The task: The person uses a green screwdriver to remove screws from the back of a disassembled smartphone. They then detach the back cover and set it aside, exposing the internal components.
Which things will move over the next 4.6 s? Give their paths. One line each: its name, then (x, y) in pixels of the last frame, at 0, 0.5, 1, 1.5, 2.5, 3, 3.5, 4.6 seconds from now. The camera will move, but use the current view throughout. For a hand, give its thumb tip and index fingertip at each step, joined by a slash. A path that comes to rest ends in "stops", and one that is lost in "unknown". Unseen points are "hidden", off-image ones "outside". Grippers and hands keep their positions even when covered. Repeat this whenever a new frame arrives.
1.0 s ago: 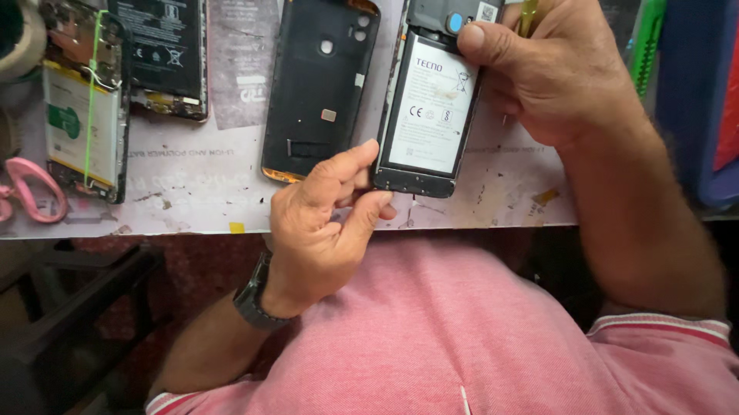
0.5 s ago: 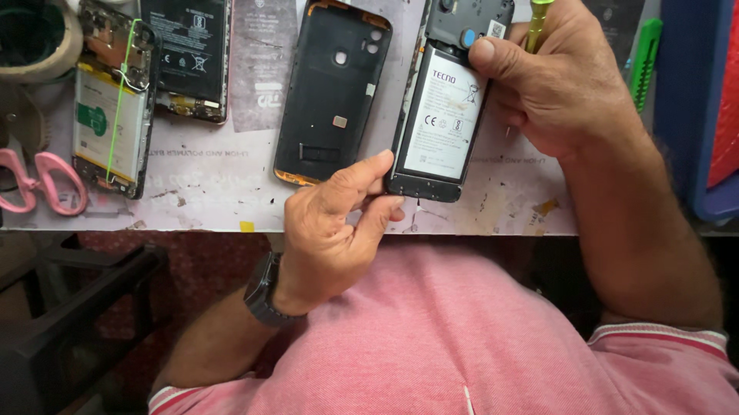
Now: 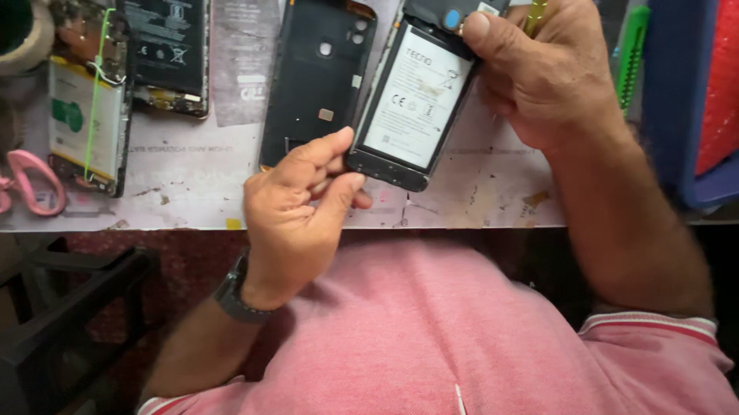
opened Tecno smartphone with white battery: (423, 78) (421, 84) (418, 90) (422, 78) (424, 99) stops
green screwdriver: (535, 18) (524, 22) (511, 30) (463, 64) (338, 154) (316, 114) (338, 108) outside
left hand: (355, 176)/(350, 132) (357, 185)/(352, 144) (359, 190)/(353, 152) (390, 187)/(389, 159) (203, 139)/(199, 129) unknown
right hand: (484, 23)/(501, 66) (478, 24)/(489, 61) (463, 31)/(464, 61) (456, 20)/(472, 48) (334, 156)/(324, 127) (318, 114)/(317, 83) (340, 104)/(356, 58) outside

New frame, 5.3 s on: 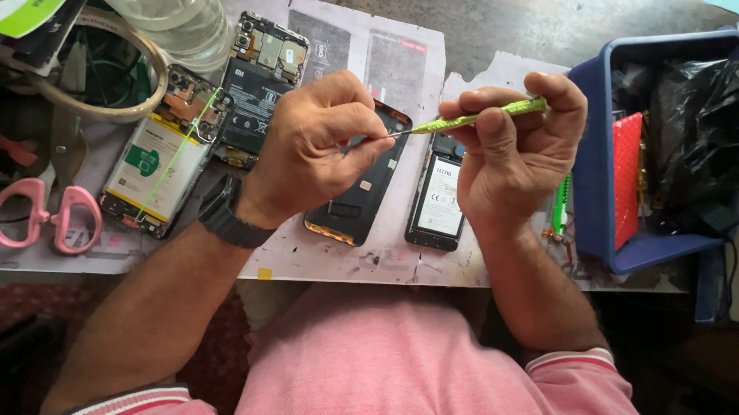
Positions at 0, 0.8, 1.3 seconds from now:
green screwdriver: (471, 119) (529, 211) (510, 252)
left hand: (391, 143)/(381, 140) (392, 195)/(406, 166) (421, 234)/(420, 232)
right hand: (495, 118)/(531, 85) (543, 221)/(592, 192) (512, 265)/(555, 242)

